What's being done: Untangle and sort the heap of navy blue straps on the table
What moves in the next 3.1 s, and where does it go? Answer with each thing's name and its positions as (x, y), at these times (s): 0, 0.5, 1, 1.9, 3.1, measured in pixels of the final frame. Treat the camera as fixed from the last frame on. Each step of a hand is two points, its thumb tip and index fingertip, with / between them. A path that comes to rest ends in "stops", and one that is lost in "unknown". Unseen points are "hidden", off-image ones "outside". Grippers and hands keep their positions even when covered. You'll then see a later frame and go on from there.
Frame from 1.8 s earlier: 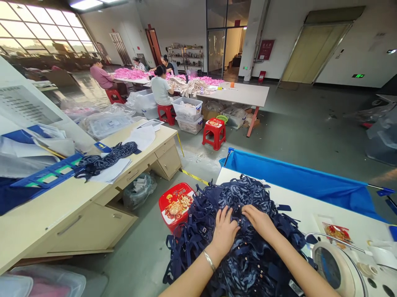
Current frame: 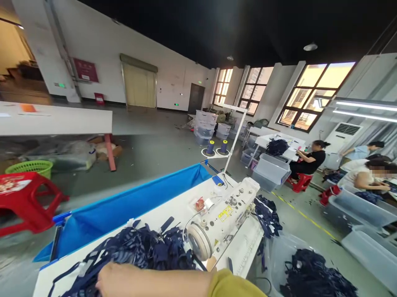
right hand: outside (114, 289)/(112, 296) (87, 293)/outside outside (107, 289)/(107, 290)

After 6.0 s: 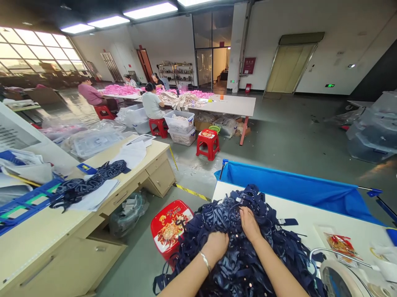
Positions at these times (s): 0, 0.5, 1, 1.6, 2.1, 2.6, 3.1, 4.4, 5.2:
left hand: (226, 242)/(228, 243) (233, 228)/(228, 212) (234, 225)/(237, 225) (238, 229)/(239, 214) (237, 236)/(239, 235) (234, 235)/(236, 229) (235, 236)/(239, 236) (233, 239)/(236, 228) (234, 238)/(236, 235)
right hand: (240, 210)/(237, 210) (263, 208)/(260, 208) (275, 212)/(268, 208) (255, 218)/(252, 218) (250, 226)/(249, 231) (246, 215)/(245, 217) (250, 208)/(243, 207) (247, 218)/(245, 219) (242, 215)/(239, 217)

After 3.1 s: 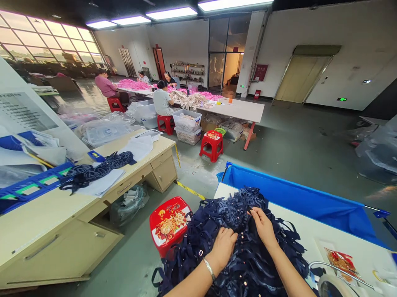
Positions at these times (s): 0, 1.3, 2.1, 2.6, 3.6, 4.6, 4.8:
left hand: (234, 239)/(237, 239) (231, 241)/(235, 231) (232, 241)/(234, 238) (237, 243)/(235, 237) (232, 243)/(236, 226) (238, 245)/(237, 236) (238, 245)/(237, 236)
right hand: (251, 212)/(244, 210) (247, 222)/(245, 223) (243, 219)/(239, 220) (242, 220)/(239, 223) (242, 219)/(239, 221) (247, 219)/(246, 222) (248, 210)/(242, 211)

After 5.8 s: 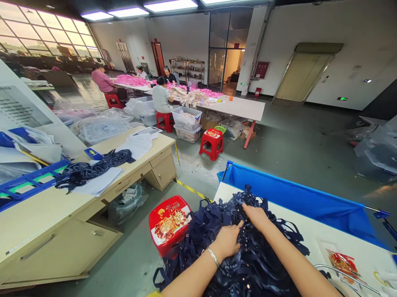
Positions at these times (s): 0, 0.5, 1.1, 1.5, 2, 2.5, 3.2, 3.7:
heap of navy blue straps: (236, 246) (237, 247) (240, 244) (239, 240) (238, 243) (239, 244) (241, 250) (244, 248)
left hand: (240, 246)/(242, 221) (240, 246)/(245, 222) (239, 237)/(237, 220) (239, 237)/(236, 212) (241, 238)/(240, 220) (240, 242)/(240, 222) (241, 246)/(244, 225) (240, 242)/(240, 233)
right hand: (246, 210)/(243, 209) (242, 205)/(237, 206) (247, 205)/(246, 208) (239, 201)/(239, 203) (247, 213)/(248, 216) (244, 199)/(243, 203) (243, 198)/(241, 202) (245, 207)/(244, 212)

